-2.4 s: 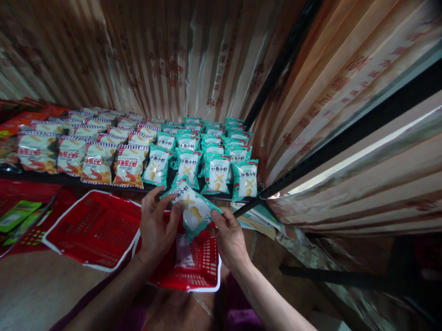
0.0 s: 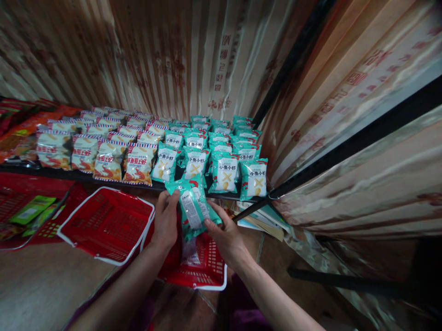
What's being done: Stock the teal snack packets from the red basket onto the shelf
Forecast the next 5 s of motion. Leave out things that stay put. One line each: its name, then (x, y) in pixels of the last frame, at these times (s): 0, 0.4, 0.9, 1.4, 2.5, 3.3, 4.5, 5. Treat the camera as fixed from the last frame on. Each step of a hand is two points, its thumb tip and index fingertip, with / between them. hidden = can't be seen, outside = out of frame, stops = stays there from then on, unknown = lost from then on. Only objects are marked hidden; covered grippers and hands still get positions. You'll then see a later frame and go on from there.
teal snack packet: (193, 207) (191, 207) (190, 209) (196, 213) (199, 205) (207, 204) (168, 171) (165, 170)
left hand: (178, 193)/(176, 203) (176, 190)/(176, 198) (176, 190)/(176, 197) (193, 200)/(190, 194) (198, 203)/(193, 196) (189, 206)/(193, 202) (158, 181)/(154, 173) (159, 180)/(154, 175)
right hand: (206, 219)/(206, 204) (201, 224)/(204, 208) (200, 227)/(204, 208) (217, 209)/(212, 199) (198, 229)/(209, 198) (215, 216)/(205, 200) (165, 180)/(171, 171) (164, 180)/(171, 168)

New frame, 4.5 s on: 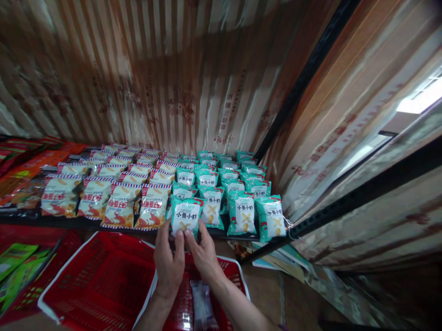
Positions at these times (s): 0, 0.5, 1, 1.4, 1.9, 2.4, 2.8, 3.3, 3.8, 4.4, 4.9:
teal snack packet: (186, 218) (181, 216) (180, 213) (182, 213) (182, 208) (184, 208) (183, 209) (182, 210) (183, 209) (184, 207) (185, 205)
teal snack packet: (182, 193) (182, 193) (182, 193) (182, 193) (182, 193) (182, 193) (182, 193) (182, 193) (180, 187) stops
left hand: (177, 232)/(171, 220) (177, 230)/(169, 221) (175, 229)/(167, 220) (177, 228)/(169, 217) (180, 222)/(172, 213) (182, 220)/(174, 211) (180, 221)/(171, 210) (177, 222)/(170, 210) (177, 224)/(172, 211) (176, 221)/(171, 207) (179, 220)/(178, 206)
right hand: (185, 230)/(188, 216) (182, 229)/(187, 213) (183, 225)/(185, 214) (185, 223)/(187, 216) (187, 219)/(190, 210) (189, 218)/(192, 205) (191, 219)/(195, 201) (199, 190)/(191, 186) (185, 183)/(185, 182) (185, 180)/(180, 177) (185, 182)/(180, 180)

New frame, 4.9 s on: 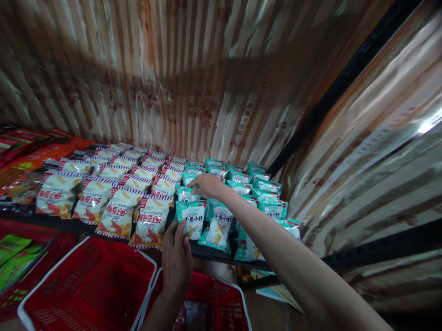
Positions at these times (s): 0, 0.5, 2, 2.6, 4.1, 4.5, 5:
teal snack packet: (191, 221) (190, 222) (192, 216) (191, 216) (191, 213) (191, 211) (188, 211)
left hand: (183, 237)/(183, 220) (192, 239)/(183, 220) (192, 230)/(186, 211) (192, 230)/(185, 211) (191, 228)/(184, 208) (191, 224)/(188, 206) (187, 226)/(181, 208)

